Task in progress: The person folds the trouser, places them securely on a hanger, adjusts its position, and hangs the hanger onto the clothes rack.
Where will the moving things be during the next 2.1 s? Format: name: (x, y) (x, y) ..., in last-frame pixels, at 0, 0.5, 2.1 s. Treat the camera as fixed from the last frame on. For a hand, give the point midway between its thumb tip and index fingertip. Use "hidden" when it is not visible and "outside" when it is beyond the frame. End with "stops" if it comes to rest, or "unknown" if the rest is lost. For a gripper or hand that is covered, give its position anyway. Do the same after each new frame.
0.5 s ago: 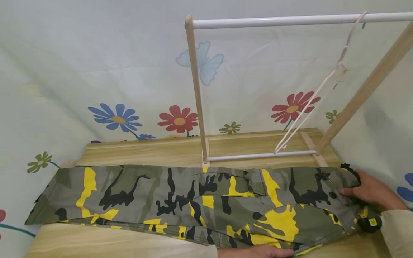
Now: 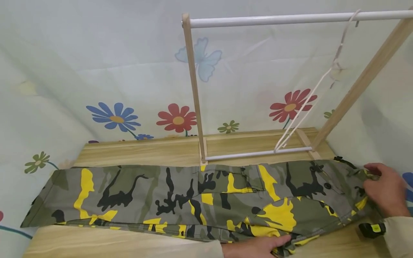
left hand: (284, 243) (281, 245) (204, 232)
right hand: (362, 172) (320, 194) unknown

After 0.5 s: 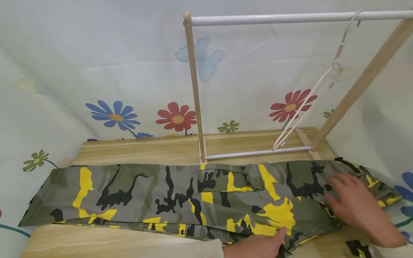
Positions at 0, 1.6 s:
left hand: (281, 243) (204, 231)

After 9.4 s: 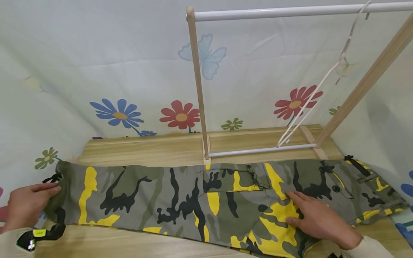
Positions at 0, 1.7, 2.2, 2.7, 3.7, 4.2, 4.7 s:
grey and yellow camouflage trousers: (218, 204) (219, 204) (220, 205) (222, 205) (224, 206) (226, 199) (229, 199)
right hand: (279, 204) (268, 204) (264, 204) (255, 199) (195, 186) (164, 179) (146, 177)

